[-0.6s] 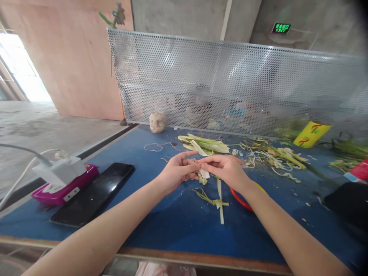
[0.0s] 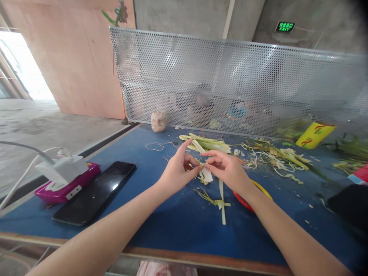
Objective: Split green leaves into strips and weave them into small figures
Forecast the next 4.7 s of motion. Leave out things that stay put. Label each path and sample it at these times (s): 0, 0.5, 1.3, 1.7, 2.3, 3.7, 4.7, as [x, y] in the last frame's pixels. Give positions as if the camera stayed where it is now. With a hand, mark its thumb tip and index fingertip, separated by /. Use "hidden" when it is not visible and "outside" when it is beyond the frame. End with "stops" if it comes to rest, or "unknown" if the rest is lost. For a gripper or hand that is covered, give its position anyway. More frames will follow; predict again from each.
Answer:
left hand: [203, 168]/[193, 140] [200, 168]/[192, 135] [203, 167]/[212, 142] [202, 167]/[200, 138] [202, 167]/[197, 139] [205, 169]/[221, 146] [205, 168]/[197, 129]
right hand: [205, 166]/[201, 156] [203, 167]/[204, 172] [202, 166]/[202, 172] [205, 167]/[205, 172] [206, 165]/[207, 173] [207, 162]/[206, 175] [208, 164]/[209, 175]

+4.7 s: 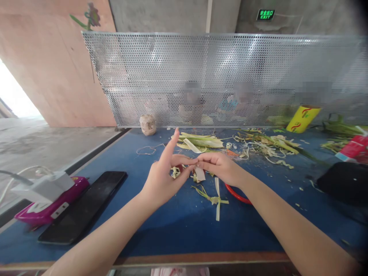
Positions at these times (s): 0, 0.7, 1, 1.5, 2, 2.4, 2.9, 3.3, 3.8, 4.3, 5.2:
short pale leaf piece: [200, 172] [196, 171] [195, 173] [194, 173] [194, 172] [194, 171] [195, 171] [195, 170] [194, 168] stops
left hand: [192, 168]/[178, 130] [192, 167]/[182, 137] [196, 168]/[182, 142] [194, 165]/[185, 144] [196, 167]/[185, 142] [196, 168]/[183, 140] [196, 168]/[187, 147] [197, 169]/[189, 148] [196, 167]/[188, 145] [195, 169]/[189, 146] [195, 166]/[188, 143]

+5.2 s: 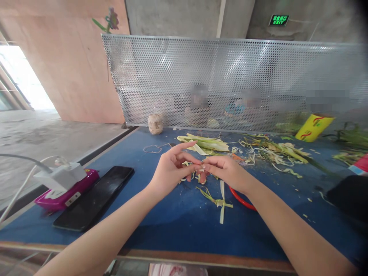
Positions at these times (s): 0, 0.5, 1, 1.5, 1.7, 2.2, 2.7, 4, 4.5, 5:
red and yellow scissors: [243, 199] [243, 199] [243, 199] [243, 199] [243, 199] [243, 199] [234, 183] [224, 190] [223, 192] [258, 184]
short pale leaf piece: [201, 167] [201, 167] [200, 166] [200, 163] [201, 164] [193, 154] [193, 155] [197, 156] [196, 156] [229, 145]
left hand: [202, 167]/[196, 143] [202, 170]/[192, 140] [199, 169]/[194, 139] [204, 169]/[181, 135] [203, 168]/[178, 134] [193, 156]/[175, 133] [194, 157]/[183, 140] [194, 157]/[185, 139] [195, 157]/[185, 138] [232, 146]/[214, 130]
right hand: [201, 167]/[200, 178] [202, 170]/[204, 178] [201, 167]/[201, 174] [201, 164]/[199, 170] [201, 165]/[198, 171] [229, 162]/[225, 162] [249, 189]/[243, 183] [219, 188]/[228, 178] [218, 192]/[232, 190] [245, 183]/[264, 190]

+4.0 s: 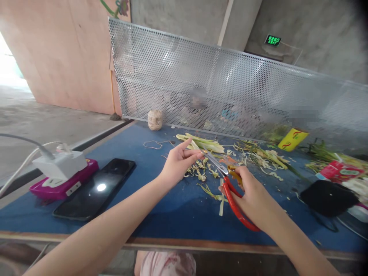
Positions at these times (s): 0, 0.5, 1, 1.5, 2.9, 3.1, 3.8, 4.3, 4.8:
red and yellow scissors: [230, 184] [230, 186] [255, 181] [266, 187] [253, 184] stops
short pale leaf piece: [203, 153] [203, 154] [232, 146] [233, 159] [189, 145] [186, 142] [198, 154] [199, 156] [198, 159]
knotted green leaf figure: [219, 197] [219, 197] [219, 197] [219, 197] [205, 161] [197, 153] [201, 156] [200, 159] [199, 160]
left hand: [203, 155]/[191, 137] [204, 154]/[192, 137] [235, 147]/[218, 132] [238, 161]/[225, 144] [190, 147]/[173, 125] [186, 144]/[173, 122] [193, 155]/[197, 139] [196, 157]/[181, 124] [197, 157]/[172, 124]
right hand: [222, 184]/[229, 175] [221, 187]/[232, 186] [244, 180]/[258, 187] [259, 186]/[268, 189] [204, 169]/[201, 161] [198, 160]/[197, 153] [200, 162]/[198, 160] [199, 163]/[195, 162] [198, 163]/[195, 161]

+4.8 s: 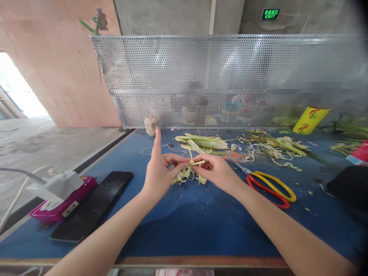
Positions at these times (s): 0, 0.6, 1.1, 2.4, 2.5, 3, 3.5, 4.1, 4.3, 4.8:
knotted green leaf figure: [192, 164] [193, 165] [193, 166] [194, 169] [194, 169] [192, 171] stops
left hand: [189, 162]/[157, 131] [185, 166]/[177, 133] [186, 167]/[168, 131] [190, 168]/[178, 133] [190, 164]/[173, 132] [190, 162]/[164, 140] [190, 163]/[164, 137] [191, 163]/[170, 136] stops

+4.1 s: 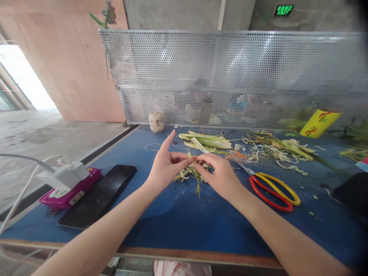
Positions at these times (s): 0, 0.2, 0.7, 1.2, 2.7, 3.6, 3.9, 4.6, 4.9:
knotted green leaf figure: [195, 169] [198, 168] [196, 170] [200, 172] [199, 174] [192, 170] [194, 171] [197, 174] [177, 155]
left hand: [195, 160]/[175, 132] [196, 161]/[176, 134] [195, 161]/[174, 135] [198, 164]/[180, 137] [198, 170]/[176, 134] [193, 164]/[168, 130] [195, 163]/[177, 137] [195, 164]/[173, 134] [173, 144]/[152, 124]
right hand: [194, 165]/[192, 163] [192, 167]/[194, 165] [194, 164]/[193, 164] [198, 167]/[198, 166] [198, 169]/[197, 168] [192, 167]/[192, 164] [194, 168]/[194, 167] [196, 166]/[197, 167] [194, 155]/[192, 153]

